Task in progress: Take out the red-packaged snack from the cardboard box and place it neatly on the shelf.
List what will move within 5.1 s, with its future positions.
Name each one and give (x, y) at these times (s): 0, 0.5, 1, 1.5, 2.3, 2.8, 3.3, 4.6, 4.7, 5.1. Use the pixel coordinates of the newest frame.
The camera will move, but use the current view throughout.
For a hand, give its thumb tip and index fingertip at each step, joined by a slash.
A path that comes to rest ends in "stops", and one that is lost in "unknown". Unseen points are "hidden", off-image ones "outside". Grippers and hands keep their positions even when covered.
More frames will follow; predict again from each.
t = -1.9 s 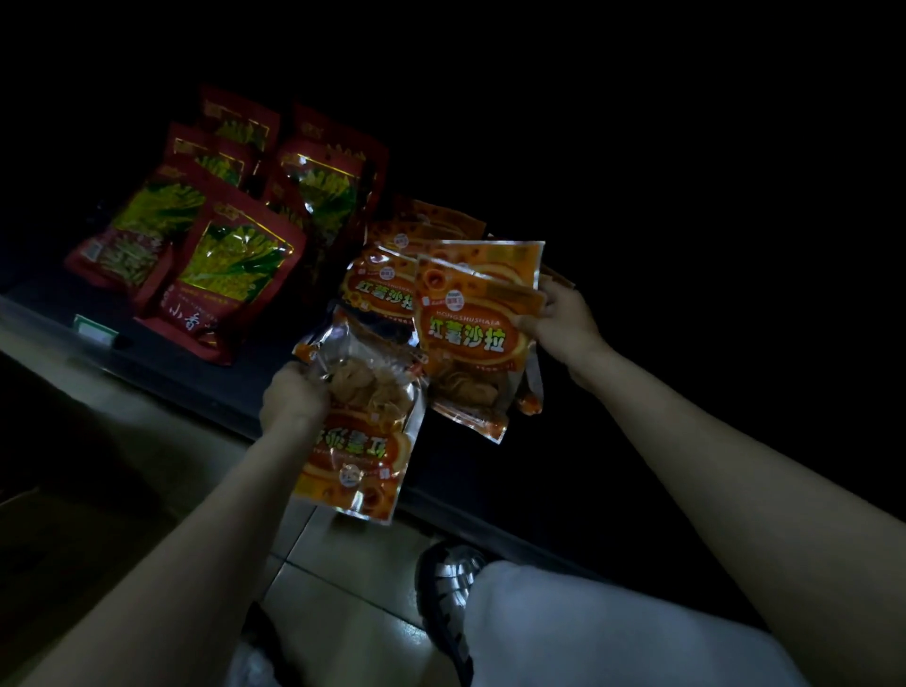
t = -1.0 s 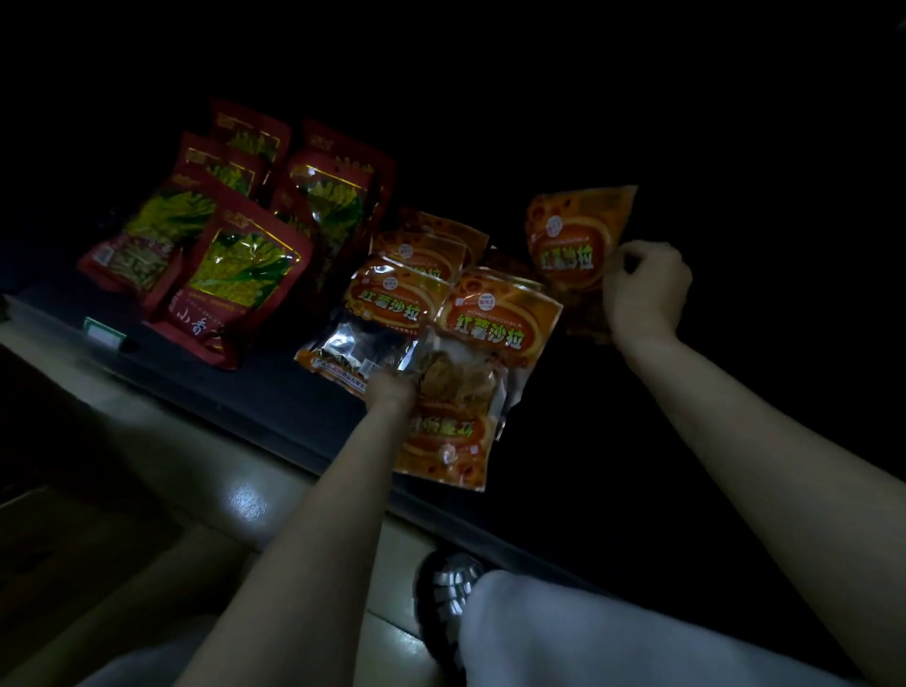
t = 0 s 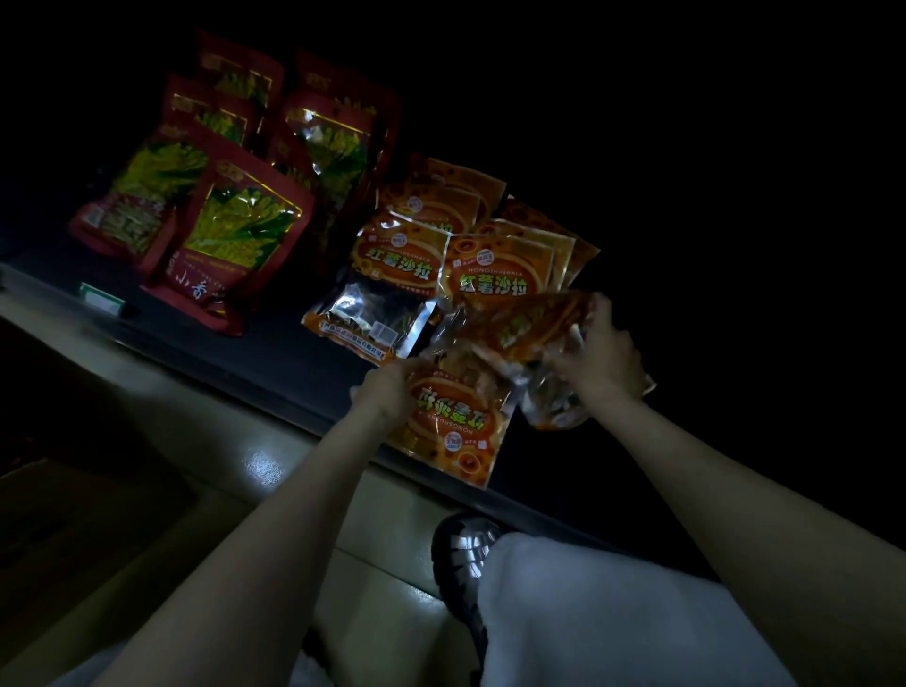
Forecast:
orange snack packet: (453, 407) (435, 364) (427, 315) (374, 333) (426, 357) (490, 362) (482, 363) stops
orange snack packet: (545, 354) (526, 342) (545, 416) (488, 362) (508, 344) (518, 288) (498, 260) hidden hidden hidden
left hand: (406, 390)/(430, 356) (393, 318)/(368, 308) (387, 272)/(390, 249) (395, 277)/(423, 234) (447, 386)/(405, 305) (471, 387)/(457, 320) (383, 333)/(353, 261) outside unknown
right hand: (546, 348)/(593, 293) (514, 366)/(509, 338) (543, 380)/(562, 346) (523, 329)/(526, 336) (534, 312)/(539, 313) (539, 299)/(549, 289) (492, 274)/(505, 252) outside unknown

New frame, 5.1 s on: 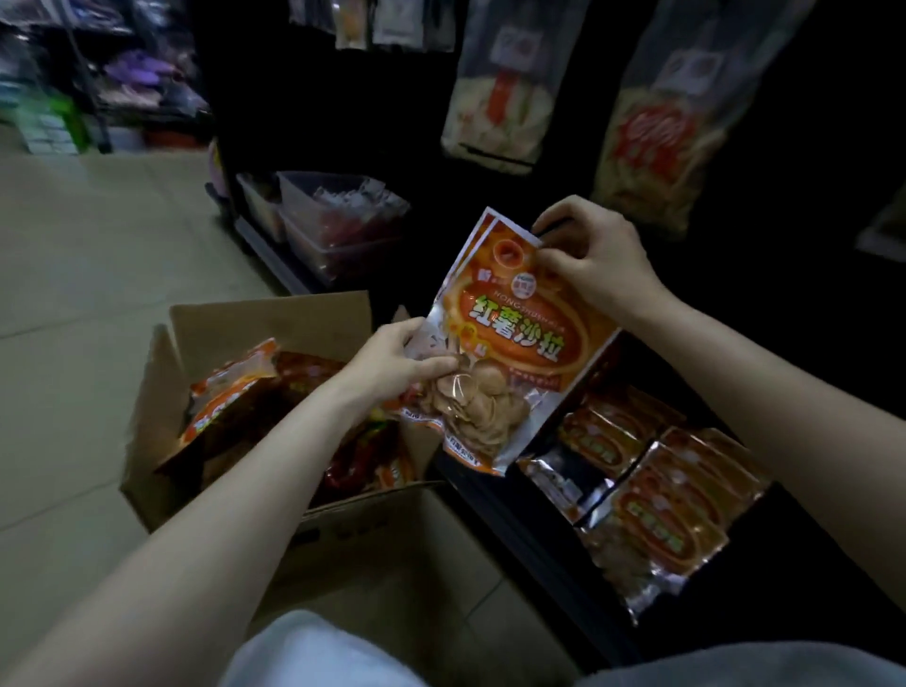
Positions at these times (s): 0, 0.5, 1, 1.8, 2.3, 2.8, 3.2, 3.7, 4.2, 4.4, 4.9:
orange snack packet: (580, 456) (580, 456) (584, 456) (609, 411) (607, 424) (605, 435) (621, 400) hidden hidden hidden hidden
orange snack packets: (507, 340) (552, 455) (519, 446) (521, 422) (560, 465) (570, 478) (597, 447) stops
orange snack packet: (226, 397) (226, 397) (226, 397) (226, 397) (226, 397) (226, 397) (226, 397) (226, 397) (226, 397) (241, 387) (293, 395)
orange snack packet: hidden hidden hidden hidden hidden hidden hidden (325, 387) (325, 387) (314, 378) (389, 311)
left hand: (459, 360)/(456, 340) (517, 440)/(508, 442) (485, 438)/(483, 443) (482, 417)/(487, 418) (525, 449)/(523, 452) (532, 459)/(533, 463) (559, 434)/(547, 421) (522, 377)/(520, 347) (259, 398)/(242, 356) (243, 434)/(206, 387) (292, 350)/(293, 362)
right hand: (533, 249)/(533, 229) (628, 435)/(625, 432) (599, 418)/(594, 393) (624, 360)/(629, 361) unknown

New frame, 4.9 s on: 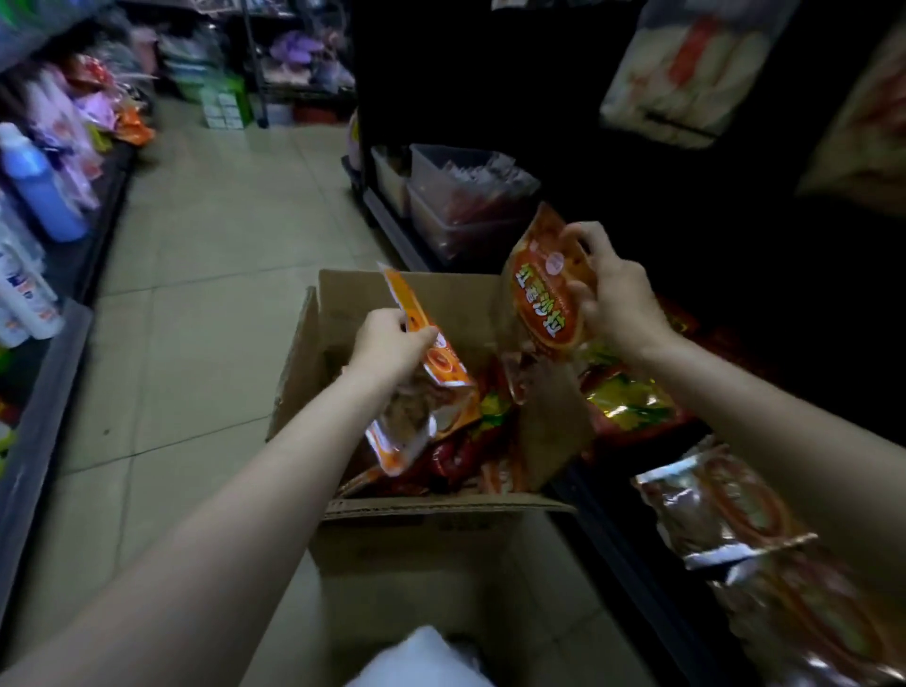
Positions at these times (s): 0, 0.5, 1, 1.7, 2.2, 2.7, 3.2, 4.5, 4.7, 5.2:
orange snack packet: (422, 375) (755, 423) (730, 539) (754, 546) (687, 517) (694, 512) stops
orange snack packet: (545, 300) outside outside (809, 651) (794, 631) (807, 618) (788, 612) stops
pair of orange snack packets: hidden hidden hidden hidden hidden hidden hidden (423, 407) (495, 434) (844, 422)
orange snack packet: hidden hidden hidden hidden hidden hidden hidden (467, 390) (506, 432) (506, 432)
left hand: (433, 330)/(434, 343) (841, 361)/(854, 378) (798, 499)/(752, 414) (812, 587)/(778, 540) (679, 572)/(712, 541) (668, 519)/(694, 480) (472, 389)/(463, 347) (422, 348)/(414, 365) (487, 357)/(485, 371) (723, 273)/(721, 274)
right hand: (568, 276)/(561, 237) outside outside (839, 614)/(860, 550) (743, 655)/(753, 577) (754, 611)/(773, 552) (577, 378)/(591, 350) (450, 384)/(461, 340) (499, 421)/(508, 344) (765, 431)/(781, 351)

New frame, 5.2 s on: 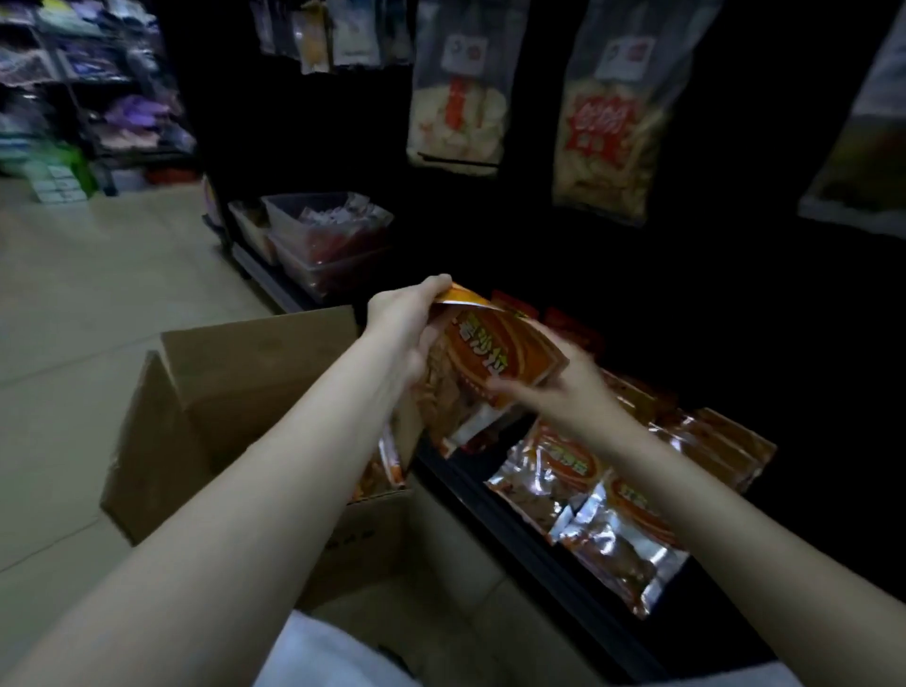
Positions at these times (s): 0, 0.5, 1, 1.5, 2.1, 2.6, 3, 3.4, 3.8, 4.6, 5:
pair of orange snack packets: (478, 365) (643, 463) (640, 527) (722, 525) (785, 544) (826, 518) stops
orange snack packet: (264, 464) (264, 464) (264, 464) (264, 464) (264, 464) (264, 464) (264, 464) (261, 455) (280, 441) (521, 321) (716, 491)
orange snack packet: (368, 442) (368, 442) (368, 442) (368, 442) (368, 442) (368, 442) (368, 442) (368, 442) (339, 420) (676, 330) (785, 486)
left hand: (446, 277)/(445, 278) (605, 451)/(577, 419) (591, 576)/(601, 509) (661, 562)/(664, 495) (679, 599)/(698, 560) (593, 470)/(599, 432) (334, 423)/(331, 389) (303, 479)/(297, 426) (262, 440)/(259, 436) (495, 278)/(496, 281) (739, 458)/(725, 448)
right hand: (477, 385)/(483, 326) (668, 433)/(681, 417) (666, 513)/(720, 495) (761, 501)/(779, 491) (790, 542)/(854, 516) (695, 475)/(728, 444) (408, 415)/(422, 373) (351, 430)/(344, 391) (362, 398)/(366, 388) (685, 339)/(676, 320) (779, 504)/(763, 492)

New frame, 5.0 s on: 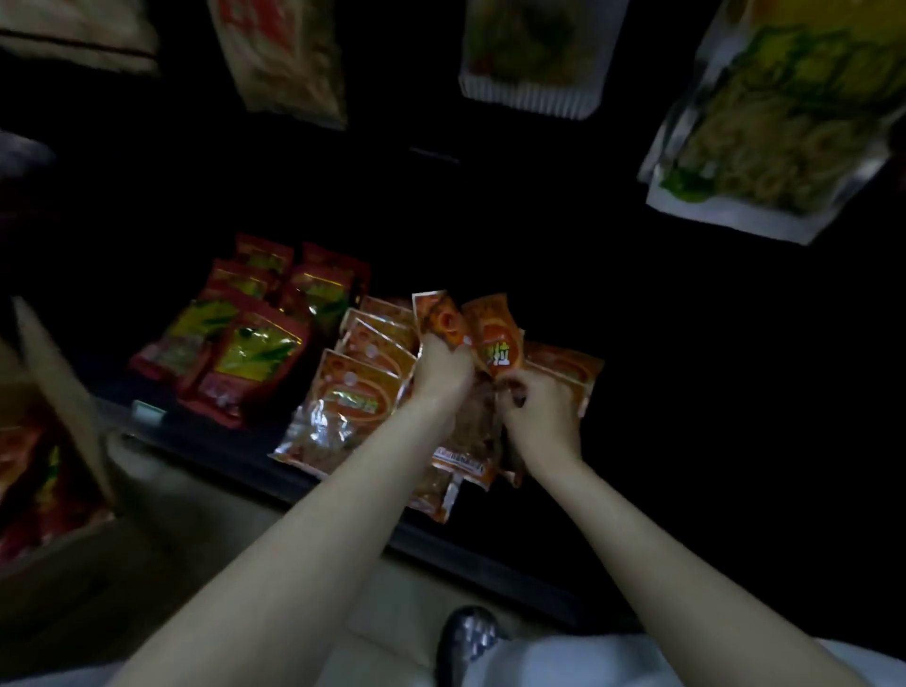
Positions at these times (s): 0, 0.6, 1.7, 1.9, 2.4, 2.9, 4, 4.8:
orange snack packet: (456, 390) (528, 459) (517, 487) stops
orange snack packet: (495, 368) (571, 423) (548, 420) (548, 420) (548, 420) (548, 420) (548, 420) hidden
orange snack packet: hidden hidden hidden hidden outside outside (424, 360) (540, 416)
orange snack packet: hidden hidden hidden hidden hidden outside (408, 371) (517, 498)
left hand: (472, 353)/(465, 346) (482, 514)/(498, 483) (176, 395)/(184, 344) outside outside outside (371, 317)/(352, 280) (491, 520)/(518, 470)
right hand: (503, 384)/(492, 377) (543, 446)/(583, 421) (303, 404)/(321, 334) (53, 424)/(64, 354) outside outside (417, 304)/(417, 271) (542, 476)/(564, 411)

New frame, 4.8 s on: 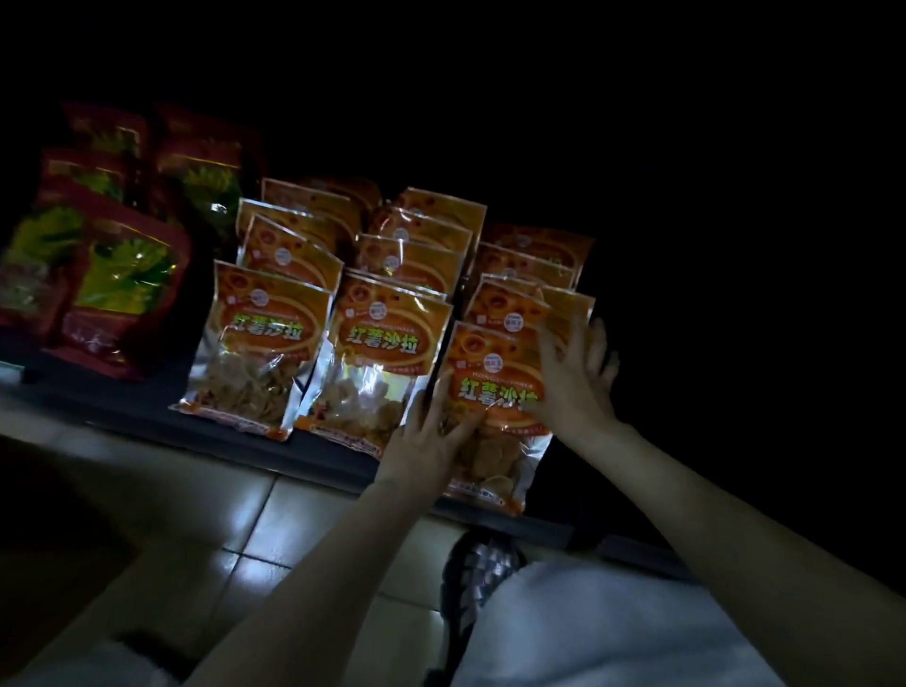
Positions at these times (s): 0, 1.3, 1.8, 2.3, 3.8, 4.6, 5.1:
orange snack packet: (510, 323) (494, 309) hidden hidden hidden hidden hidden
orange snack packet: (493, 414) (467, 396) (439, 425) (347, 526) hidden hidden hidden
left hand: (454, 457)/(483, 395) (492, 426)/(497, 342) unknown
right hand: (515, 398)/(540, 313) (495, 351)/(547, 284) unknown

